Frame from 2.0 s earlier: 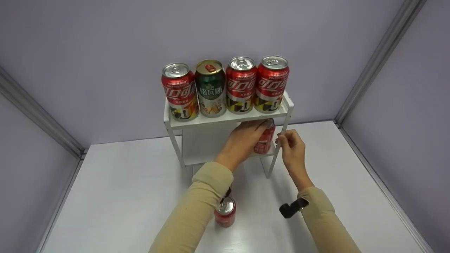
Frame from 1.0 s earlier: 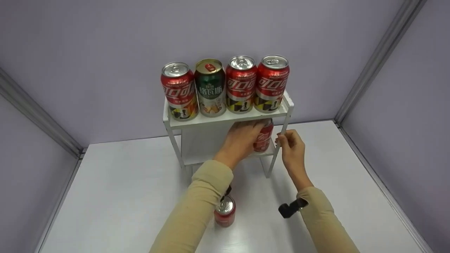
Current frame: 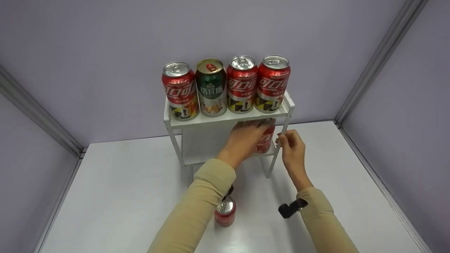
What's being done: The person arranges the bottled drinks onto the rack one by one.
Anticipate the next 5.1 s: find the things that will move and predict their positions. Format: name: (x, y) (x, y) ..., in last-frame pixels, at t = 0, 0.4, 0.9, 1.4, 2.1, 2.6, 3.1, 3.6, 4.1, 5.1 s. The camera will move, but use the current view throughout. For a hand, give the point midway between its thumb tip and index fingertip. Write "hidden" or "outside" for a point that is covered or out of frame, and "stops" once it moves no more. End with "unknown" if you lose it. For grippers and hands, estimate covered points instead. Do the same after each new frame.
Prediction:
left hand: (266, 131) (265, 129) (271, 128) (271, 129) (268, 135) (260, 163) (243, 196) (236, 205) (233, 205) (235, 211)

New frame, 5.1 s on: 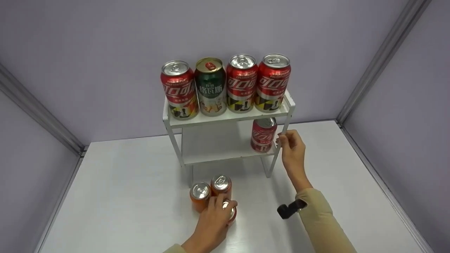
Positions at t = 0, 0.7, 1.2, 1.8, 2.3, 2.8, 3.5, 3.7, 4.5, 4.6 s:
red Coca-Cola can: (230, 212) (227, 216) (230, 210) (227, 186) (218, 163) (228, 152) (236, 143) (236, 141) (238, 138) (238, 137)
left hand: (234, 211) (232, 215) (234, 210) (233, 188) (225, 165) (234, 153) (244, 142) (244, 139) (243, 132) (242, 131)

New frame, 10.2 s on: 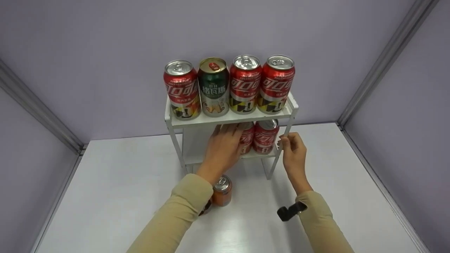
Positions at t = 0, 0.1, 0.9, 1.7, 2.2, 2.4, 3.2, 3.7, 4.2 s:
left hand: (244, 132) (244, 132) (238, 157) (236, 182) (232, 179) (232, 181) (233, 184) (233, 189) (235, 188)

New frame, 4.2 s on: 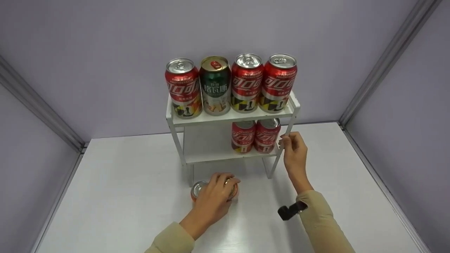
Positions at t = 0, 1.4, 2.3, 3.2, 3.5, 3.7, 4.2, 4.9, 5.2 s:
orange Fanta can: (231, 189) (219, 156) (221, 140) stops
left hand: (235, 187) (225, 153) (226, 134) stops

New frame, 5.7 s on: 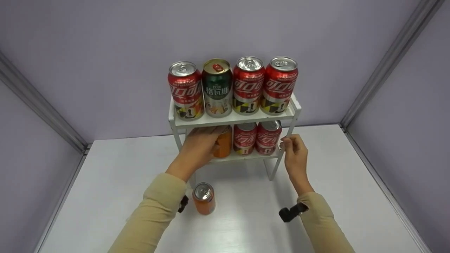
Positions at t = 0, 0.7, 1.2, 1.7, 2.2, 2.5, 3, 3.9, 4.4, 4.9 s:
left hand: (224, 135) (226, 135) (223, 133) (222, 136) (224, 135) (225, 136) (226, 134) (231, 135) (228, 148) (220, 173)

